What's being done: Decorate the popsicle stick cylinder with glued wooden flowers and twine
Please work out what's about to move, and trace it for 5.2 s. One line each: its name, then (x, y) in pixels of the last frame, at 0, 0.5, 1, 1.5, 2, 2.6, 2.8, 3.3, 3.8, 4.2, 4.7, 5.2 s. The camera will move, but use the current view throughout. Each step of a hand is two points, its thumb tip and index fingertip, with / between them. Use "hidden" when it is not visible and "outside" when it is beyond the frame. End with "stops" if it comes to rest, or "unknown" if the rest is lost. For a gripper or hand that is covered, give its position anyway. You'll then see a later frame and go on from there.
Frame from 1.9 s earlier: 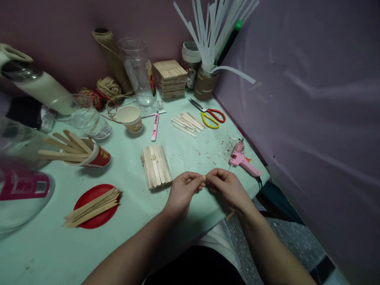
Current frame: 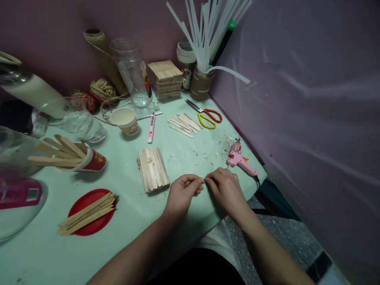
pink hot glue gun: (236, 158) (237, 158) (241, 173) (242, 185) (240, 183) (241, 183) (241, 184) (251, 183) (239, 158) stops
small wooden flower: (202, 181) (200, 178) (196, 177) (197, 178) (197, 178) (197, 178) (197, 179) (197, 176) (197, 175) (198, 175) (199, 177) (201, 178)
right hand: (208, 177)/(207, 181) (235, 163)/(238, 156) (243, 180)/(231, 177) (246, 193)/(232, 197) (245, 191)/(235, 198) (245, 191)/(234, 198) (246, 192)/(235, 200) (255, 190)/(242, 192) (241, 165)/(242, 156) (206, 178)/(205, 180) (209, 176)/(208, 180) (204, 174)/(205, 180)

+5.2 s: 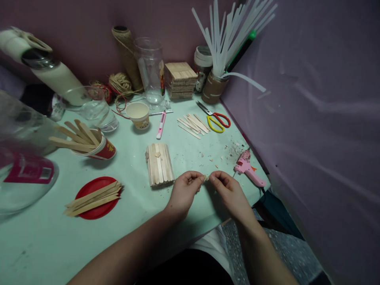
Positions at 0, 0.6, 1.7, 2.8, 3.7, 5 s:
small wooden flower: (205, 178) (207, 180) (207, 180) (200, 192) (167, 202) (167, 201)
left hand: (206, 176)/(204, 178) (208, 178)/(206, 180) (207, 179)/(205, 181) (199, 192)/(196, 194) (167, 203)/(165, 199) (169, 204)/(166, 201)
right hand: (209, 175)/(209, 181) (211, 176)/(210, 182) (210, 177)/(211, 184) (206, 181)/(204, 185) (171, 197)/(173, 201) (171, 197)/(173, 200)

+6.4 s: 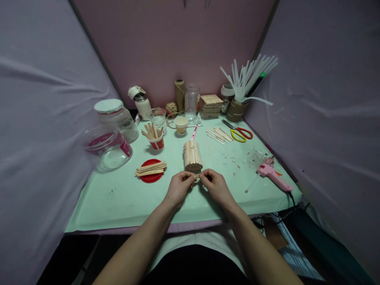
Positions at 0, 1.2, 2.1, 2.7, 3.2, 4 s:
small wooden flower: (198, 177) (198, 176) (198, 176) (198, 176) (196, 176) (190, 166)
left hand: (198, 176)/(196, 178) (198, 176)/(197, 178) (198, 176)/(197, 178) (198, 176)/(197, 178) (197, 175)/(195, 177) (190, 165)/(190, 167)
right hand: (201, 175)/(202, 180) (201, 175)/(202, 180) (201, 175)/(202, 180) (201, 176)/(203, 181) (222, 174)/(220, 174) (266, 172)/(266, 173)

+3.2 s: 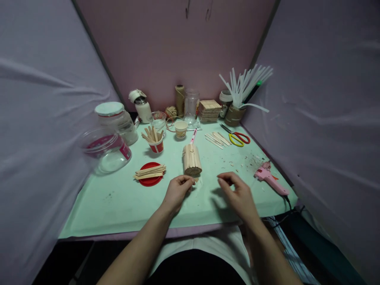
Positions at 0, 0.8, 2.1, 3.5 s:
pink hot glue gun: (265, 174) (264, 171) (278, 165) (214, 154)
small wooden flower: (195, 180) (189, 169) (186, 161) (194, 171)
left hand: (196, 179)/(194, 181) (190, 169)/(190, 171) (183, 164)/(188, 160) (191, 173)/(194, 172)
right hand: (221, 178)/(219, 178) (264, 176)/(264, 177) (274, 170)/(270, 169) (215, 157)/(217, 169)

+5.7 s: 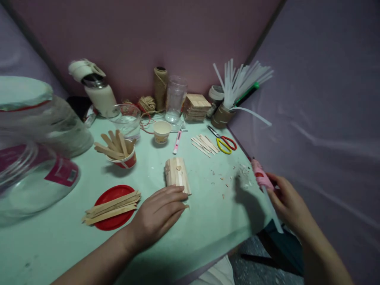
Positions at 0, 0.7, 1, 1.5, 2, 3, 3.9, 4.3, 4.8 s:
pink hot glue gun: (261, 177) (251, 186) stops
small wooden flower: (188, 207) (188, 188) (187, 183) (185, 181) (182, 175) stops
left hand: (179, 211)/(187, 207) (179, 191)/(187, 188) (179, 188)/(185, 183) (178, 186)/(184, 181) (174, 182)/(179, 176) (177, 185)/(182, 179) (178, 185)/(183, 176) stops
right hand: (263, 185)/(261, 176) (214, 189)/(212, 192) (193, 179)/(190, 182) (188, 180)/(187, 184) (186, 176)/(187, 179) (184, 174)/(183, 178) (186, 178)/(181, 178) stops

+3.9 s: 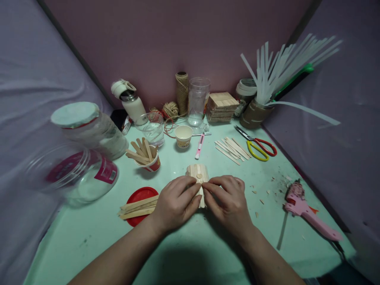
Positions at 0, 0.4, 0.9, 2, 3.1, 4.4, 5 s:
left hand: (198, 194)/(204, 186) (198, 194)/(203, 186) (199, 194)/(204, 185) (198, 193)/(204, 184) (195, 186)/(199, 183) (195, 181)/(199, 178) (193, 189)/(201, 180)

